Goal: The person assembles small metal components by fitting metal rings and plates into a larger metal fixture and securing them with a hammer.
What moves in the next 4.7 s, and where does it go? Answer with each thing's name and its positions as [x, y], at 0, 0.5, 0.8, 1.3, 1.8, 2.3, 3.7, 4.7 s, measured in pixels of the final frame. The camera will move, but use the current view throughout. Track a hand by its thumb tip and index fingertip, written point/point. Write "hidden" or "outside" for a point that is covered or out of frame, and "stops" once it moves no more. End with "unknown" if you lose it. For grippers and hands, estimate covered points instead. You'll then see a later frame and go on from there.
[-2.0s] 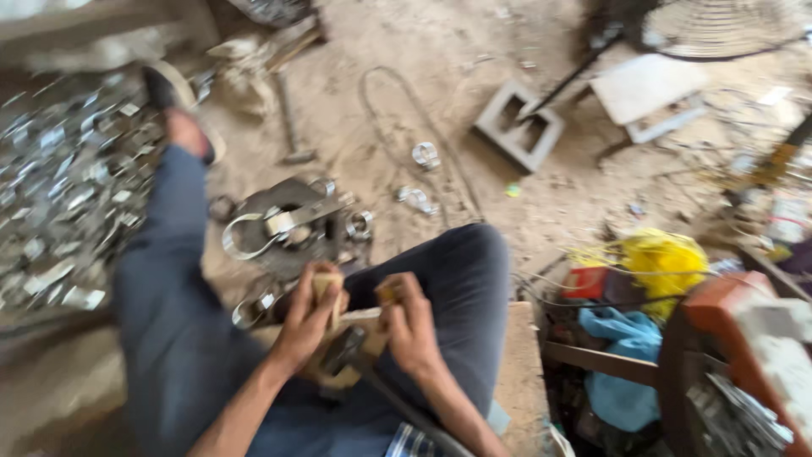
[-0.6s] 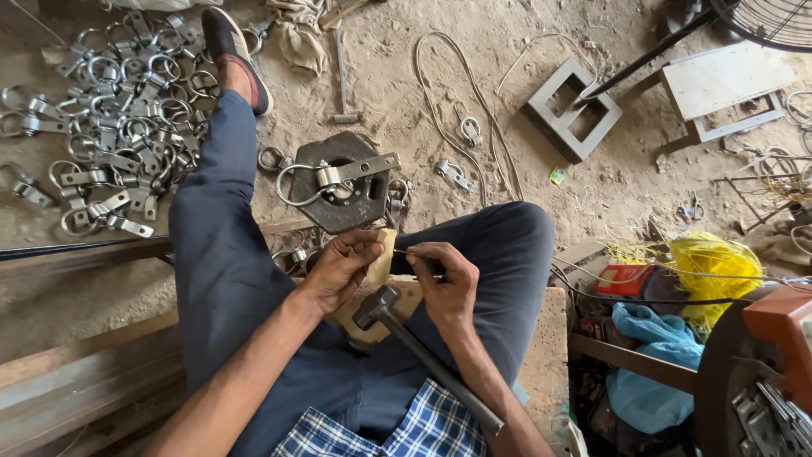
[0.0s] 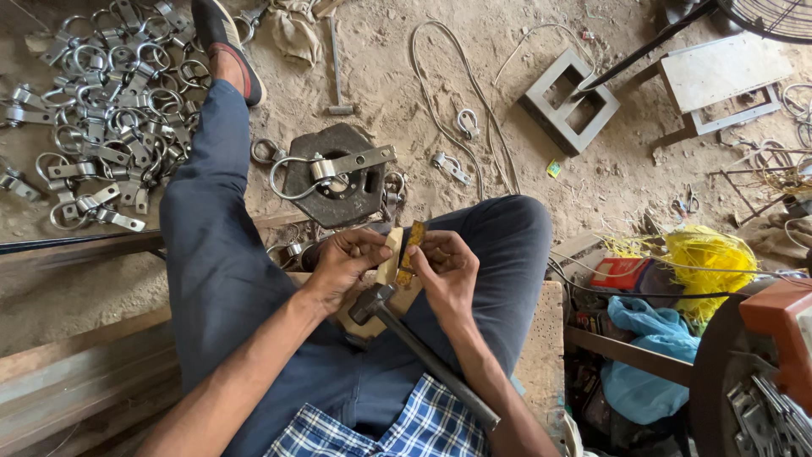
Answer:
small beige block: [390, 256] [375, 250] [370, 247] [366, 247] [383, 242] [393, 247] [391, 236] [414, 275]
short yellow measuring tape strip: [411, 250] [395, 254] [393, 253] [391, 261] [406, 262] [409, 252] [429, 252] [482, 275]
left hand: [386, 254]/[384, 245] [370, 258]/[370, 247] [366, 254]/[365, 242] [362, 251]/[360, 239] [373, 241]/[374, 232] [389, 251]/[389, 242] [381, 232]/[385, 218] [398, 287]/[402, 229]
right hand: [413, 248]/[420, 240] [394, 250]/[402, 245] [392, 250]/[398, 247] [388, 260]/[397, 256] [403, 260]/[411, 255] [410, 249]/[416, 244] [429, 243]/[431, 242] [457, 277]/[452, 266]

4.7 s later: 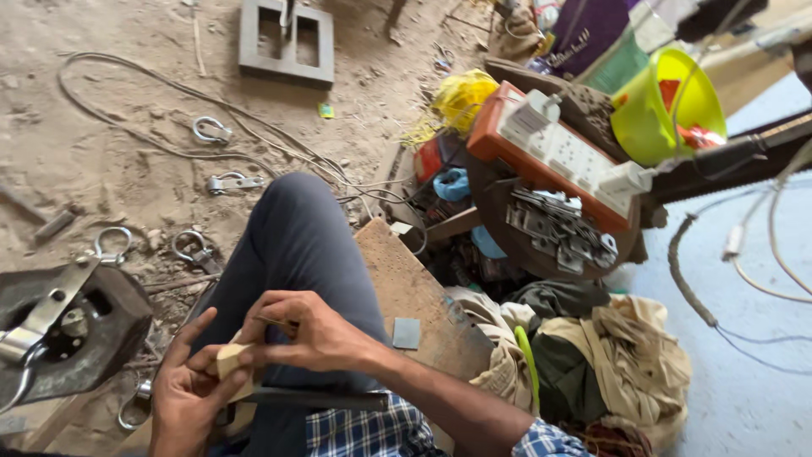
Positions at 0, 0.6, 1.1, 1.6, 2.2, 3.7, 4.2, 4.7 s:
small beige block: [233, 366] [696, 240] hidden hidden hidden hidden hidden hidden
short yellow measuring tape strip: [279, 324] hidden hidden hidden hidden hidden [225, 296] [214, 290]
gray square metal plate: [406, 334] [406, 334] [406, 334] [406, 334] hidden [264, 278] [181, 335] [180, 337]
left hand: [243, 374]/[210, 314] [174, 356]/[181, 321] [195, 353]/[200, 322] [211, 326]/[215, 307] [215, 346]/[206, 332] [215, 343]/[213, 327] [207, 350]/[150, 317] [206, 352]/[162, 318]
right hand: [247, 355]/[245, 340] [721, 210]/[702, 207] [778, 192]/[770, 191] [562, 245]/[558, 236] [197, 292]/[193, 291] [274, 276]/[282, 262] [195, 309]/[223, 312] [186, 305]/[197, 306]

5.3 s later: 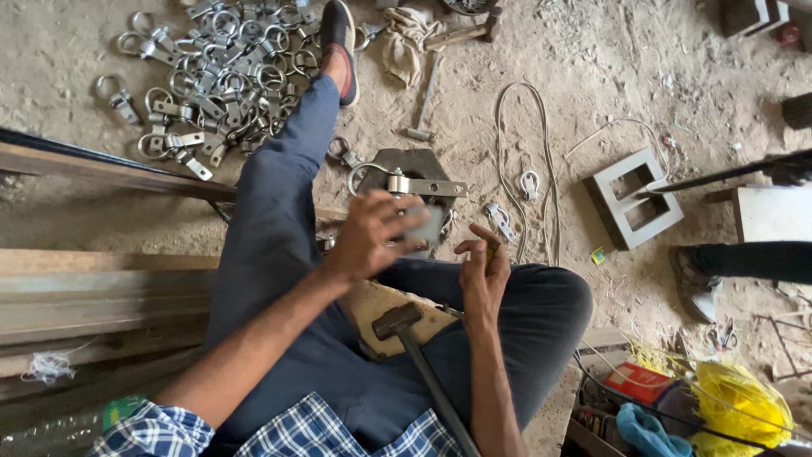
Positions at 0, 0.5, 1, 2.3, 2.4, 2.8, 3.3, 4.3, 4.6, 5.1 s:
short yellow measuring tape strip: [490, 255] [485, 259] [480, 244] [464, 242] [464, 241] [469, 237] [457, 228] stops
gray square metal plate: [422, 225] [428, 190] [429, 187] [418, 188] [417, 189] [419, 188] [416, 182] [408, 181] stops
left hand: [423, 245]/[430, 214] [427, 210]/[428, 191] [432, 206]/[431, 184] [426, 207]/[421, 183] [422, 207]/[419, 185] [422, 205]/[421, 187] [417, 196]/[419, 177] [408, 195]/[411, 177] [407, 196]/[409, 177] [403, 196]/[405, 178]
right hand: [478, 241]/[472, 229] [504, 239]/[480, 224] [486, 242]/[476, 228] [464, 238]/[463, 231] [464, 237]/[463, 230] [465, 237]/[464, 232] [457, 228]/[458, 223] stops

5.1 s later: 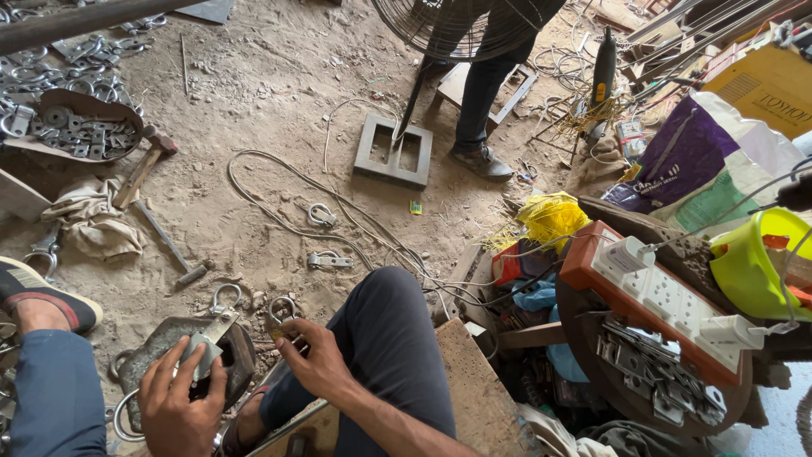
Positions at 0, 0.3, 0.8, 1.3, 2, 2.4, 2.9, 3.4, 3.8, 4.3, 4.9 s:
short yellow measuring tape strip: [279, 336] [277, 338] [278, 338] [278, 338] [279, 340] [280, 340] [281, 338] [299, 335] [305, 332] [299, 330] [257, 317]
gray square metal plate: [202, 355] [201, 355] [201, 354] [201, 356] [204, 358] [204, 357] [207, 355] [215, 351] [220, 342] [225, 333] [224, 335]
left hand: [216, 364]/[201, 350] [216, 364]/[200, 350] [216, 363]/[201, 350] [215, 363]/[200, 350] [218, 364]/[202, 351] [218, 365]/[202, 351] [220, 364]/[204, 351] [232, 354]/[212, 344] [236, 347]/[219, 337] [241, 342]/[226, 329] [241, 343]/[230, 330]
right hand: [276, 339]/[278, 332] [276, 340]/[278, 334] [275, 339]/[278, 332] [275, 341]/[278, 333] [277, 342]/[279, 333] [278, 342]/[281, 333] [278, 341]/[282, 335] [294, 336]/[291, 328] [296, 327]/[295, 321] [296, 333]/[292, 321] [263, 325]/[262, 313]

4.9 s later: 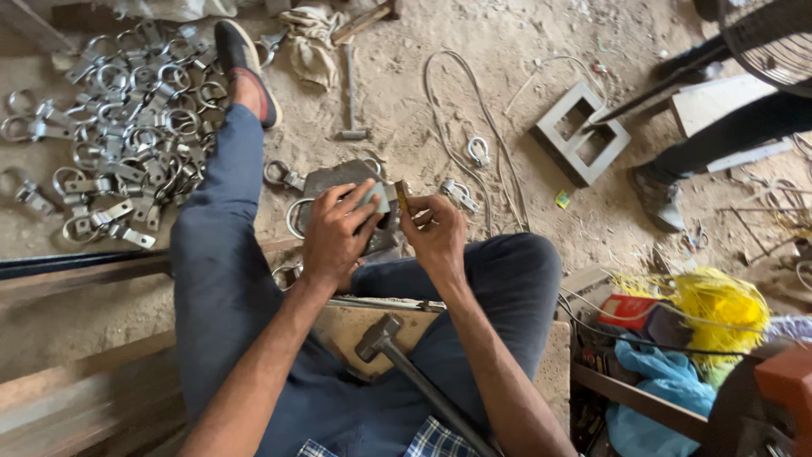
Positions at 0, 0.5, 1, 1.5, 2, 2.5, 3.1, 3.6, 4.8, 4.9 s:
short yellow measuring tape strip: [403, 203] [394, 202] [392, 190] [389, 186] [395, 191] [392, 195] [388, 179] [387, 182] [380, 180] [381, 187]
right hand: [404, 213]/[409, 203] [397, 214]/[401, 207] [393, 200]/[396, 193] [392, 198]/[395, 191] [393, 200]/[394, 192] [392, 203]/[396, 194] [389, 193]/[393, 184] [387, 191]/[391, 185] [381, 191]/[387, 185] [384, 195]/[390, 191]

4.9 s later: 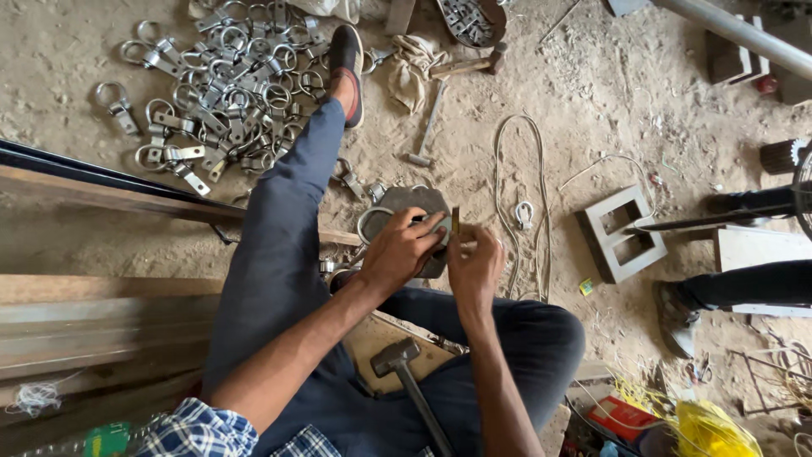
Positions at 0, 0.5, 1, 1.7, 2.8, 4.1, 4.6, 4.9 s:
short yellow measuring tape strip: [455, 225] [458, 230] [459, 234] [459, 220] [461, 236] [502, 257] [472, 250] [460, 244]
right hand: [456, 233]/[462, 231] [456, 236]/[461, 232] [457, 244]/[463, 241] [457, 233]/[462, 231] [458, 243]/[461, 241] [500, 260]/[503, 255] [471, 259]/[478, 252] [459, 253]/[463, 246]

